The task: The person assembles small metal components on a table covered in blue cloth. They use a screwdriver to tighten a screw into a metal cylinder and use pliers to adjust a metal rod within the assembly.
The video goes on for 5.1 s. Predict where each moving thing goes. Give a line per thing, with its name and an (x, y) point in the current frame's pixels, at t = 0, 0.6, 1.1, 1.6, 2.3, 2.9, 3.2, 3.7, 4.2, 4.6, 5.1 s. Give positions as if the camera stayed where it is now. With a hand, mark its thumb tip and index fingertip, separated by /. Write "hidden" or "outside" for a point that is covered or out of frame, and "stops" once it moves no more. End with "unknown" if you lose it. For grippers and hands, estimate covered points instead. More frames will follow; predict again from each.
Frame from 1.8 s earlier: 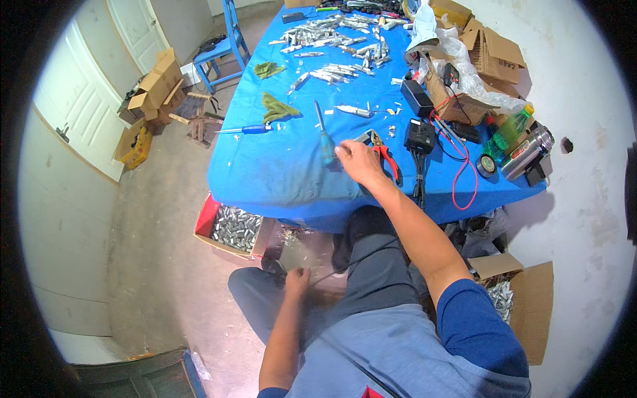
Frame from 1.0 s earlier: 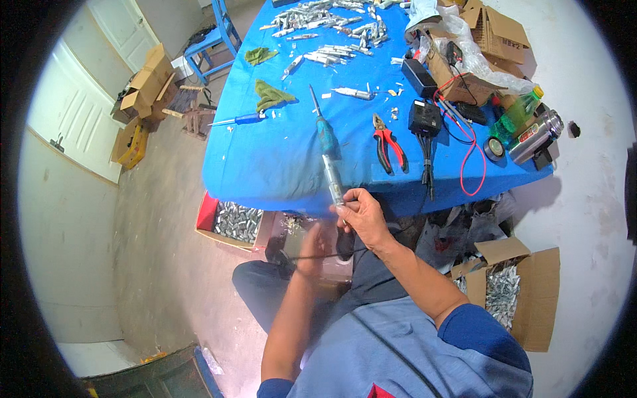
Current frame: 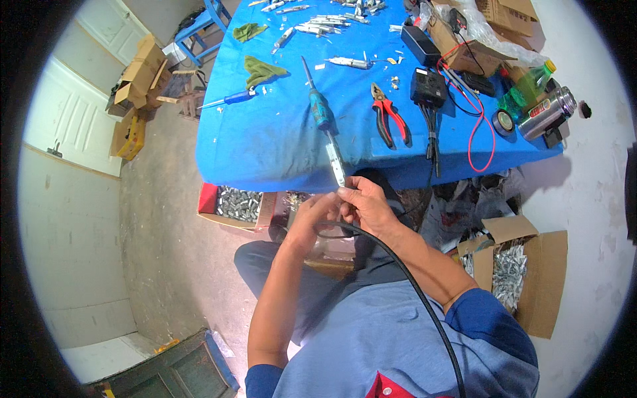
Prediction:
silver metal cylinder assembly: (335, 163) (340, 156) (332, 151) (329, 148) (320, 154) (327, 148) (326, 148) (327, 149) (326, 148) (321, 145) (321, 144)
teal-handled screwdriver: (314, 92) (314, 92) (314, 92) (314, 92) (313, 90) (389, 145) (385, 165) (384, 169) (377, 160) (377, 156) (380, 152)
left hand: (328, 195)/(337, 205) (316, 186)/(324, 199) (327, 167)/(329, 187) (330, 162)/(330, 178) (315, 163)/(316, 181) (317, 165)/(319, 182) (310, 160)/(318, 179) (314, 160)/(318, 181) (314, 159)/(319, 180) stops
right hand: (343, 187)/(340, 187) (342, 175)/(330, 183) (335, 177)/(320, 192) (328, 182)/(319, 201) (307, 113)/(320, 89) (425, 167)/(416, 143) (423, 189)/(411, 165) (422, 191)/(411, 168) (417, 177)/(403, 159) (412, 173)/(402, 158) (416, 167)/(402, 149)

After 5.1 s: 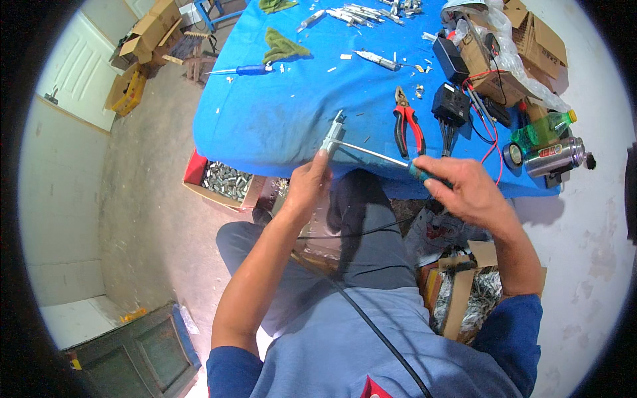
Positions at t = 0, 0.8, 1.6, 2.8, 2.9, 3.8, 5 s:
silver metal cylinder assembly: (331, 137) (329, 137) (324, 135) (321, 134) stops
teal-handled screwdriver: (402, 163) (400, 150) (402, 158) (393, 157) (392, 158) (382, 181) (384, 172)
left hand: (323, 151)/(327, 176) (326, 152)/(324, 175) (325, 149)/(318, 175) (326, 147)/(321, 177) (323, 150)/(318, 178) (322, 151)/(314, 177) (321, 151)/(313, 180)
right hand: (431, 184)/(420, 164) (429, 170)/(418, 153) (425, 176)/(415, 158) (413, 174)/(402, 157) (413, 170)/(402, 153) (407, 202)/(401, 175) (413, 192)/(400, 175)

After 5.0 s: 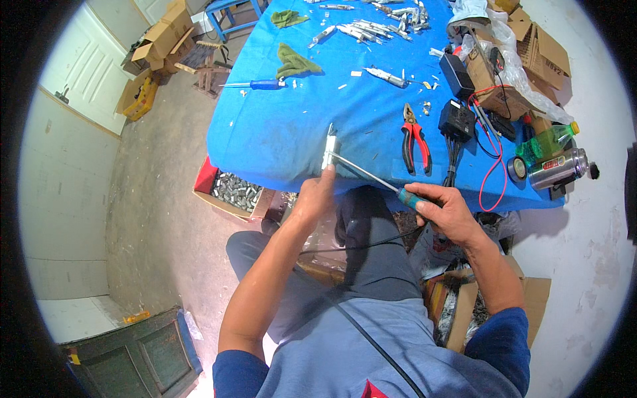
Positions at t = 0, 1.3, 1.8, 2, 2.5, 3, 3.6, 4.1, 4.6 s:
silver metal cylinder assembly: (329, 149) (321, 149) (320, 151) (320, 151) (319, 149) (320, 147) (320, 148) (312, 157) (325, 188)
teal-handled screwdriver: (392, 187) (385, 176) (390, 168) (389, 169) (385, 178) (384, 177) (385, 175) (386, 153) (337, 159)
left hand: (332, 166)/(324, 193) (331, 162)/(331, 192) (328, 166)/(324, 195) (320, 163)/(322, 190) (321, 158)/(320, 190) (320, 160)/(311, 188) (317, 160)/(310, 190) (306, 165)/(310, 198) (316, 194)/(321, 230)
right hand: (419, 206)/(407, 190) (408, 189)/(398, 172) (412, 175)/(400, 167) (411, 177)/(399, 167) (404, 191)/(395, 175) (404, 184)/(393, 177) (400, 186)/(390, 174) (396, 181)/(394, 165) (330, 186)/(339, 174)

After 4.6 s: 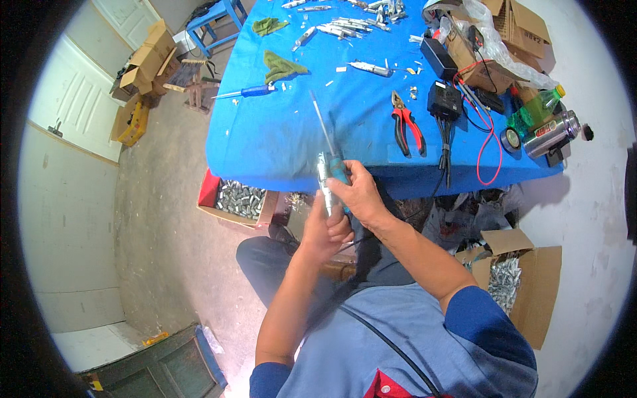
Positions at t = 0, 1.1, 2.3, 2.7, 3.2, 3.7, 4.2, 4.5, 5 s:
silver metal cylinder assembly: (324, 182) (316, 145) (332, 148) (332, 147) (332, 146) (333, 141) (330, 135) (326, 131) (325, 131)
teal-handled screwdriver: (332, 153) (305, 133) (390, 187) (389, 186) (390, 185) (387, 182) (384, 172) stops
left hand: (317, 189)/(326, 222) (295, 171)/(302, 185) (302, 140)/(297, 148) (314, 152)/(301, 152) (312, 151)/(301, 151) (313, 153)/(303, 151) (321, 154)/(309, 151) stops
right hand: (330, 179)/(336, 168) (332, 143)/(322, 124) (414, 209)/(407, 190) (411, 207)/(405, 190) (412, 205)/(404, 188) (408, 202)/(402, 187) (407, 190)/(399, 174) (400, 181)/(393, 167) (401, 181)/(394, 166)

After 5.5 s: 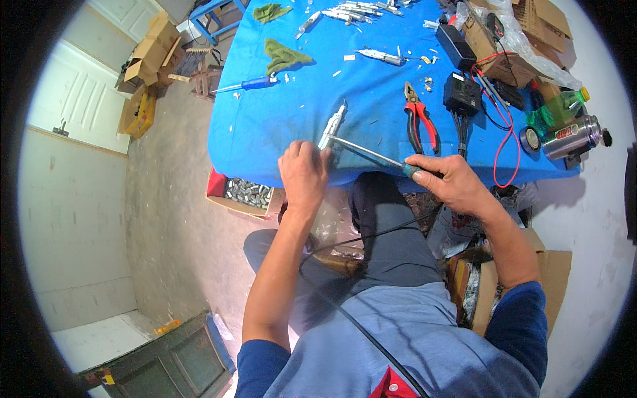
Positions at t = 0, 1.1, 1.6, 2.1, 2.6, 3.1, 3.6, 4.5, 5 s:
silver metal cylinder assembly: (332, 127) (331, 136) (330, 134) (330, 134) (329, 135) (342, 137) (351, 154) (374, 194) (338, 159)
teal-handled screwdriver: (396, 163) (397, 158) (399, 157) (394, 152) (394, 151) (404, 192) (371, 133) (348, 161) (397, 106)
left hand: (327, 152)/(314, 154) (310, 156)/(303, 150) (301, 151)/(301, 148) (303, 155)/(302, 149) (300, 152)/(301, 148) (318, 150)/(316, 150) (329, 170)/(324, 166) (352, 200)/(336, 187) (332, 176)/(317, 175)
right hand: (417, 176)/(409, 163) (424, 167)/(412, 153) (425, 171)/(416, 155) (419, 168)/(410, 151) (417, 163)/(407, 149) (427, 204)/(421, 187) (364, 161)/(364, 153) (376, 185)/(362, 187) (410, 129)/(403, 135)

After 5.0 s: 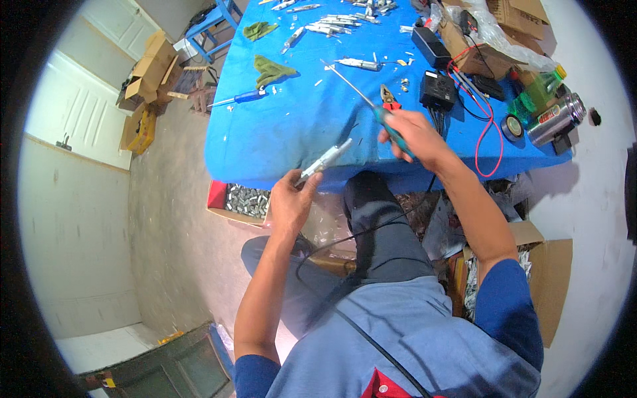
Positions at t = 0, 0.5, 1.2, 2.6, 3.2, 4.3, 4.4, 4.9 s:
silver metal cylinder assembly: (323, 161) (316, 160) (317, 157) (320, 153) (311, 156) stops
teal-handled screwdriver: (372, 107) (380, 187) (375, 192) (388, 174) (381, 177) (375, 168) (375, 167) (371, 172)
left hand: (318, 176)/(305, 178) (314, 172)/(298, 176) (315, 171)/(300, 177) (327, 163)/(317, 185) (316, 165)/(311, 186) stops
right hand: (385, 127)/(381, 134) (407, 210)/(396, 187) (405, 219)/(392, 199) (410, 196)/(398, 179) (406, 186)/(393, 177) (395, 177)/(384, 169) (397, 170)/(386, 167) (394, 189)/(384, 175)

